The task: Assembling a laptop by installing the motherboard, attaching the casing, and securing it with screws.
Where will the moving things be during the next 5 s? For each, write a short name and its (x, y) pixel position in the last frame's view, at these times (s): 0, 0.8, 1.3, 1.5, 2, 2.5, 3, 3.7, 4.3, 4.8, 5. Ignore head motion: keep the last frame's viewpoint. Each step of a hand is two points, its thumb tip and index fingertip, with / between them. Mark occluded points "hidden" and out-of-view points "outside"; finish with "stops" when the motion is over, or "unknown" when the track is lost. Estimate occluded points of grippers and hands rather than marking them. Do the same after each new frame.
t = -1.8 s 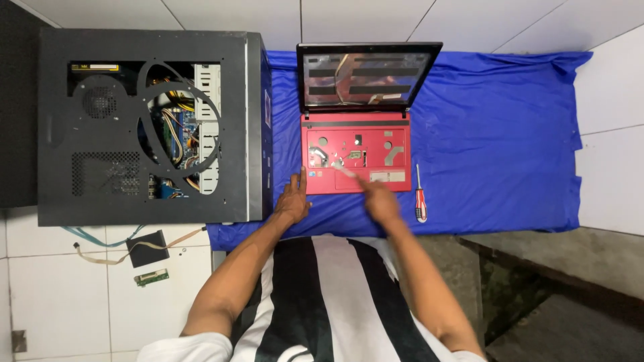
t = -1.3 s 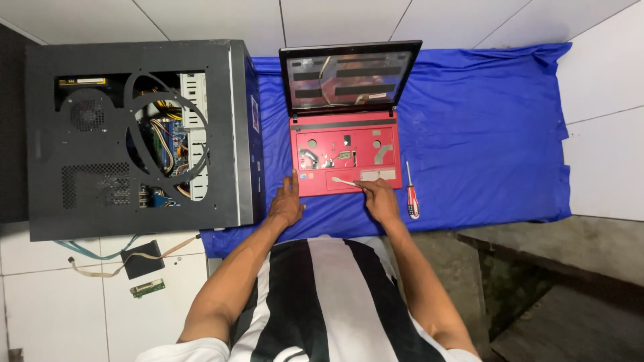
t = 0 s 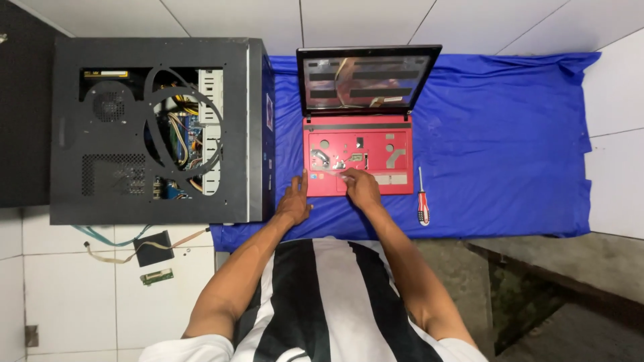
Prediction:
pink and white toothbrush: (335, 174) (350, 149) (405, 179) (390, 186) (362, 175) (334, 175) (345, 148) (383, 182) (362, 171) (335, 165) (333, 158)
right hand: (347, 179)/(341, 175) (360, 159)/(357, 152) (413, 189)/(410, 183) (398, 199)/(395, 191) (369, 180)/(366, 173) (345, 179)/(340, 176) (354, 156)/(350, 150) (389, 190)/(386, 184) (368, 175)/(364, 170) (342, 170)/(336, 165) (343, 164)/(339, 158)

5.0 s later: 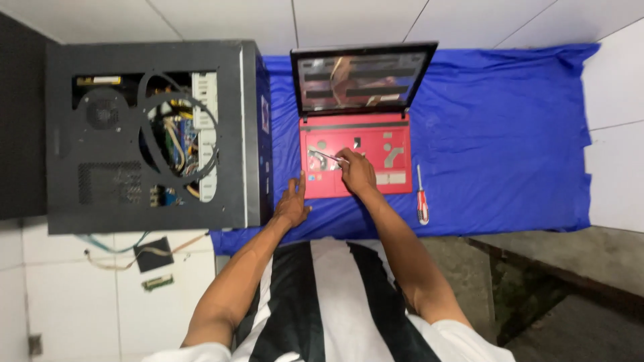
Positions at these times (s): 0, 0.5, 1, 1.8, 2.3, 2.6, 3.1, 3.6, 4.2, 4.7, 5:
pink and white toothbrush: (331, 157) (405, 165) (354, 171) (399, 148) (377, 182) (357, 175) (332, 170) (354, 145) (394, 168) (402, 165) (401, 164)
left hand: (308, 208)/(302, 174) (309, 208)/(303, 173) (309, 208)/(302, 173) (309, 208)/(302, 173) (310, 208)/(303, 172) (310, 209)/(303, 173) (310, 208)/(302, 173) (310, 209)/(302, 174) (312, 206)/(301, 172) (307, 188)/(297, 175) (315, 185)/(305, 182)
right hand: (341, 163)/(337, 157) (417, 175)/(414, 172) (363, 178)/(361, 174) (405, 159)/(405, 155) (383, 189)/(380, 185) (367, 183)/(363, 178) (337, 172)/(334, 170) (365, 154)/(361, 148) (402, 179)/(399, 173) (403, 176)/(411, 169) (398, 180)/(411, 170)

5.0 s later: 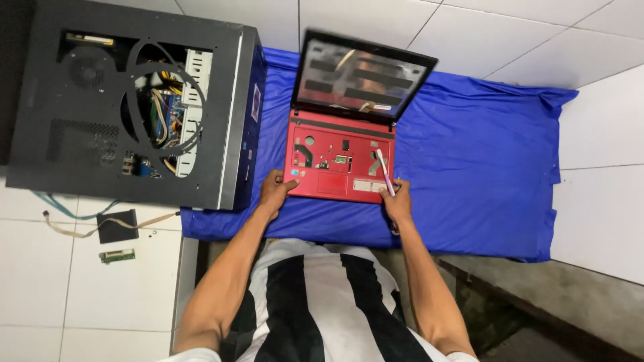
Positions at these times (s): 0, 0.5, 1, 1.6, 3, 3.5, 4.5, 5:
red Acer laptop: (342, 137) (356, 128) (380, 119) (384, 121) (402, 119) (400, 129) (424, 125) (420, 126)
pink and white toothbrush: (386, 174) (379, 170) (418, 119) (405, 160) (426, 89) (414, 109) (419, 142) (479, 134)
left hand: (299, 181)/(290, 177) (326, 169)/(312, 158) (351, 182)/(340, 170) (358, 188)/(349, 174) (354, 184)/(359, 155) (353, 171)/(356, 145) (394, 137)/(389, 132) (397, 134)/(388, 130)
right hand: (381, 189)/(395, 181) (373, 182)/(376, 176) (439, 139)/(425, 124) (431, 172)/(408, 163) (421, 120)/(430, 85) (411, 127)/(412, 112) (430, 164)/(419, 145) (476, 158)/(485, 138)

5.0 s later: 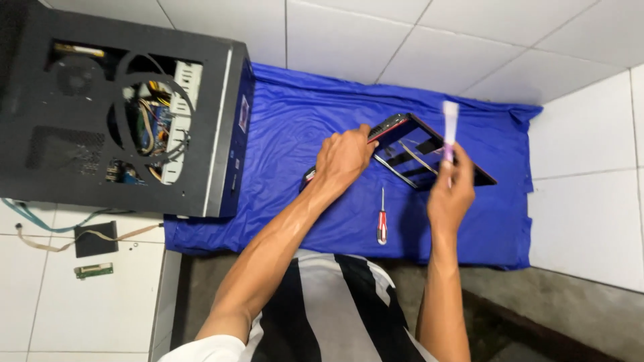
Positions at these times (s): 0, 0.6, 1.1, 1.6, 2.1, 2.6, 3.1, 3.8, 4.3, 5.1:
red Acer laptop: (394, 134) (363, 173) (366, 169) (367, 160) (366, 172) (332, 170) (320, 173) (328, 162) (327, 166) (328, 182)
pink and white toothbrush: (449, 141) (462, 170) (451, 135) (447, 128) (462, 145) (412, 150) (392, 160) (427, 100) (375, 127) (342, 217)
left hand: (373, 141)/(365, 139) (300, 158)/(306, 161) (329, 181)/(329, 196) (325, 195)/(325, 211) (319, 189)/(316, 206) (279, 174)/(271, 178) (274, 179)/(270, 177) (279, 209)/(272, 183) (282, 210)/(274, 189) (277, 203)/(270, 194)
right hand: (447, 163)/(454, 145) (425, 178)/(427, 167) (401, 153)/(426, 159) (396, 154)/(415, 149) (409, 160)/(432, 159) (385, 164)/(396, 167) (369, 172)/(378, 175) (417, 116)/(424, 106) (390, 148)/(378, 137) (358, 225)/(349, 210)

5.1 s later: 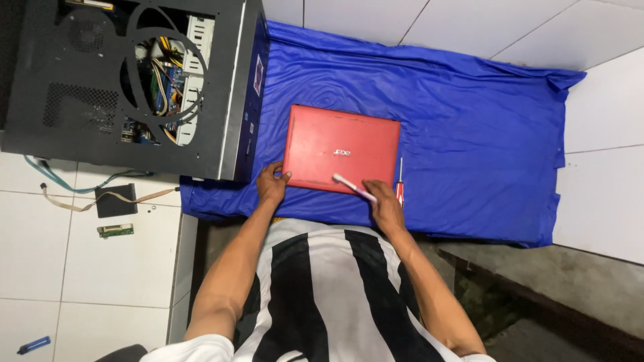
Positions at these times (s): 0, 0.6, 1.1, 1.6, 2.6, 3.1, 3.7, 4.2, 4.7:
red Acer laptop: (342, 152) (342, 152) (341, 153) (362, 117) (351, 123) stops
pink and white toothbrush: (356, 188) (345, 131) (410, 132) (441, 103) (422, 116) (406, 125) (376, 122) (374, 100) (371, 100)
left hand: (290, 173)/(283, 163) (291, 176)/(284, 167) (300, 149)/(283, 140) (304, 132)/(301, 105) (308, 140)/(304, 121) (317, 138)/(314, 120) (326, 137)/(322, 128) (324, 125)/(319, 125) (338, 137)/(332, 114)
right hand: (372, 197)/(363, 181) (351, 145)/(347, 134) (384, 144)/(395, 140) (407, 124)/(423, 99) (398, 133)/(410, 108) (395, 133)/(397, 112) (369, 129)/(368, 121) (368, 123)/(374, 119) (367, 122)/(375, 112)

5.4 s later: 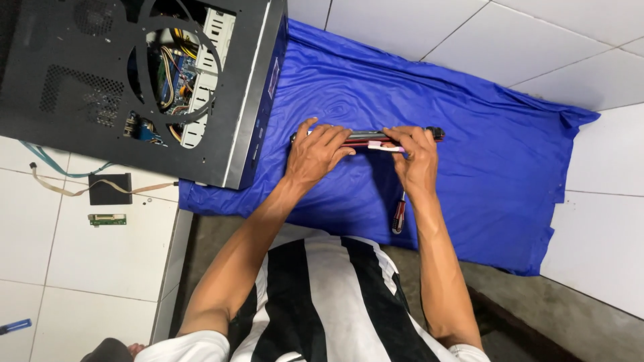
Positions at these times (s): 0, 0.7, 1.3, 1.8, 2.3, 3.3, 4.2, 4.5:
red Acer laptop: (366, 139) (368, 133) (366, 130) (364, 131) (363, 135) (366, 140) (345, 179) (345, 171)
pink and white toothbrush: (388, 147) (369, 158) (367, 149) (398, 145) (451, 137) (448, 143) (422, 158) (421, 152)
left hand: (355, 150)/(351, 132) (361, 130)/(351, 129) (351, 130)/(361, 122) (357, 136)/(365, 120) (355, 135)/(363, 122) (312, 142)/(307, 114) (293, 159)/(287, 151) (292, 171)/(289, 171)
right hand: (384, 146)/(384, 132) (376, 146)/(375, 130) (374, 142)/(378, 128) (395, 137)/(418, 110) (420, 139)/(430, 123) (416, 143)/(426, 126) (404, 153)/(403, 165) (400, 146)/(403, 160)

